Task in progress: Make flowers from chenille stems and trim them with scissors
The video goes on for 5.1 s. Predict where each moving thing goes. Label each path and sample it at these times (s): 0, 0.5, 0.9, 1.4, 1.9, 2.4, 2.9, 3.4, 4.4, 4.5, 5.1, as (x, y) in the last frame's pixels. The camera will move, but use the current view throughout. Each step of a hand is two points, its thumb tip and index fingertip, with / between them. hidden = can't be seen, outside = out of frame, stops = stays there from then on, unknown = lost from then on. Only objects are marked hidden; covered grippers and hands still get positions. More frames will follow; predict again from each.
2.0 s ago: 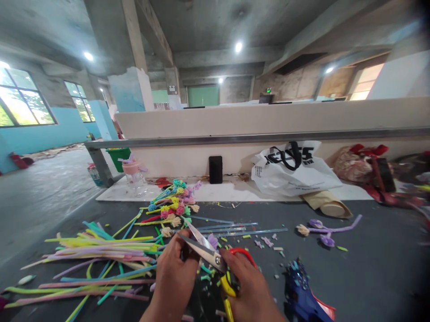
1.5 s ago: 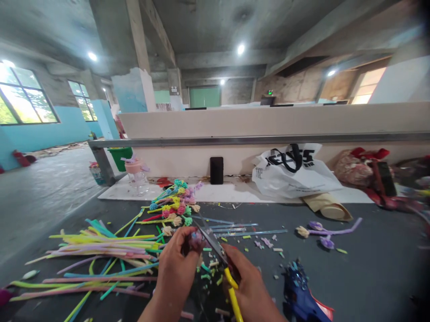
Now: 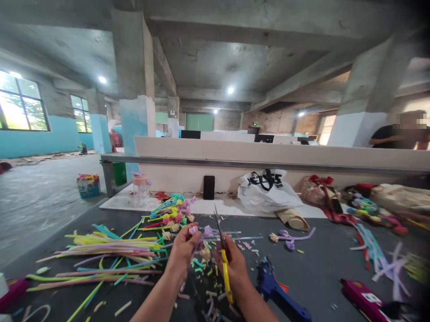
red and yellow handled scissors: (224, 252) (228, 235) (219, 239) (215, 249) (207, 250) stops
pink, purple and cream chenille flower sprig: (200, 240) (210, 244) (204, 251) (191, 238) (186, 241) (185, 243) (185, 244) (185, 244) (186, 246) (186, 245) (187, 242)
left hand: (202, 231)/(198, 224) (214, 237)/(212, 223) (206, 246)/(205, 233) (191, 232)/(188, 229) (189, 231)/(184, 229) (191, 234)/(187, 231) (190, 235)/(186, 231) (190, 235)/(186, 231) (192, 237)/(188, 233) (193, 237)/(188, 234) (192, 231)/(192, 229)
right hand: (216, 251)/(218, 235) (216, 238)/(219, 227) (212, 245)/(211, 235) (209, 253)/(208, 238) (213, 267)/(204, 241) (212, 269)/(202, 244) (208, 269)/(202, 246) (211, 270)/(203, 246) (209, 269)/(203, 246) (210, 270)/(203, 246) (209, 262)/(203, 241)

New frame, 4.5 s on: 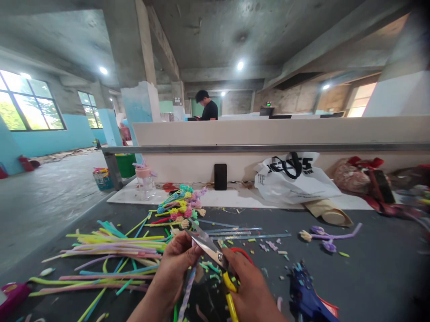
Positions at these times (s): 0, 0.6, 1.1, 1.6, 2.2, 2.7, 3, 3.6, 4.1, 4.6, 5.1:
red and yellow handled scissors: (222, 260) (225, 260) (233, 253) (247, 246) (262, 245) (245, 246) (245, 249) (247, 249) (247, 247) (253, 244) (246, 244)
pink, purple and cream chenille flower sprig: (196, 258) (197, 253) (194, 247) (210, 262) (227, 259) (210, 249) (214, 254) (212, 251) (211, 254) (213, 254) (212, 262)
left hand: (204, 247)/(198, 241) (202, 238)/(202, 233) (193, 232)/(195, 230) (207, 251)/(211, 240) (228, 270)/(229, 273) (214, 253)/(214, 262) (219, 258)/(221, 266) (215, 254)/(213, 259) (221, 266)/(215, 259) (214, 252)/(214, 258) (215, 265)/(213, 279)
right hand: (228, 283)/(217, 253) (227, 274)/(217, 247) (232, 265)/(226, 240) (235, 253)/(238, 234) (247, 242)/(252, 228) (231, 256)/(237, 233) (230, 262)/(233, 236) (232, 259)/(237, 235) (232, 260)/(234, 236) (240, 252)/(244, 230) (234, 259)/(235, 234)

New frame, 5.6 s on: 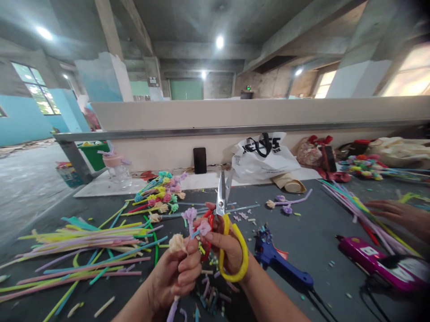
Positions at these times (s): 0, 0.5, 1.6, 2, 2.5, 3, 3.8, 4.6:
red and yellow handled scissors: (222, 216) (224, 214) (226, 214) (226, 213) (230, 217) (234, 213) (236, 210) hidden
pink, purple and cream chenille flower sprig: (190, 238) (195, 238) (195, 235) (186, 230) (177, 214) (207, 202) (204, 209) (209, 210)
left hand: (188, 247)/(188, 251) (194, 251)/(203, 240) (197, 240)/(201, 239) (190, 234)/(191, 241) (184, 220)/(186, 223) (207, 214)/(205, 209) (205, 219)/(205, 218) (196, 221)/(200, 219)
right hand: (209, 235)/(211, 207) (212, 231)/(210, 211) (213, 226)/(218, 202) (217, 218)/(219, 201) (215, 218)/(224, 204) (218, 218)/(230, 201) (216, 216)/(232, 198) unknown

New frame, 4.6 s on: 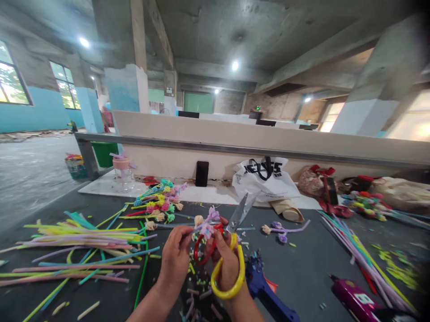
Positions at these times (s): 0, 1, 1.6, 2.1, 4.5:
red and yellow handled scissors: hidden (232, 234) (226, 232) (232, 233) (218, 240)
pink, purple and cream chenille flower sprig: (204, 226) (201, 228) (190, 227) (195, 231) hidden
left hand: (189, 236)/(193, 234) (196, 244)/(201, 240) (194, 232)/(193, 235) (196, 236)/(195, 238) (153, 203)/(153, 202)

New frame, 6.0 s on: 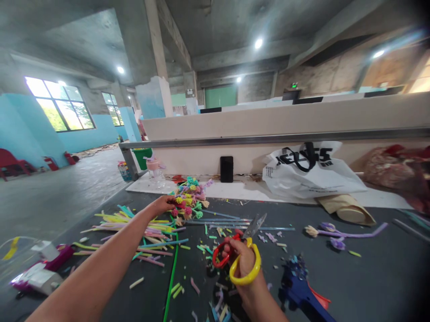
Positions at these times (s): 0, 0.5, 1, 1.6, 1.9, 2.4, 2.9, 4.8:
red and yellow handled scissors: (245, 239) (244, 238) (245, 237) (241, 233) (249, 232) (245, 233) (239, 229) (213, 247)
yellow chenille flower sprig: (182, 200) (180, 200) (172, 179) (198, 221) (201, 229) (201, 239) (206, 246) hidden
left hand: (179, 204)/(180, 204) (181, 200)/(182, 197) (176, 179)/(178, 179) (205, 224)/(206, 226) (213, 236)/(214, 231) (213, 251)/(212, 238) (208, 250)/(213, 237) unknown
right hand: (230, 236)/(235, 233) (229, 235)/(233, 232) (229, 237)/(233, 235) (224, 243)/(232, 224) (226, 241)/(243, 219) (222, 243)/(236, 221) (225, 238)/(230, 218) (216, 267)/(206, 235)

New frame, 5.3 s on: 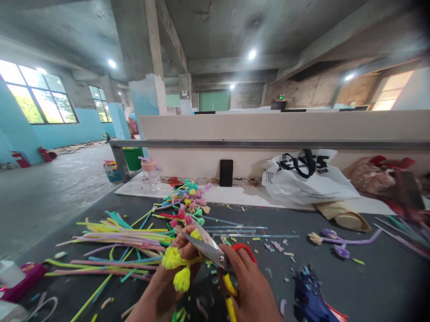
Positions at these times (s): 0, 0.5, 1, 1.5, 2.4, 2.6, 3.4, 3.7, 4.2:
right hand: (233, 291)/(218, 248) (235, 287)/(219, 248) (234, 286)/(218, 253) (232, 285)/(219, 254) (235, 293)/(217, 252) (235, 293)/(217, 251) (230, 289)/(217, 255) (232, 290)/(218, 260) (233, 279)/(222, 245)

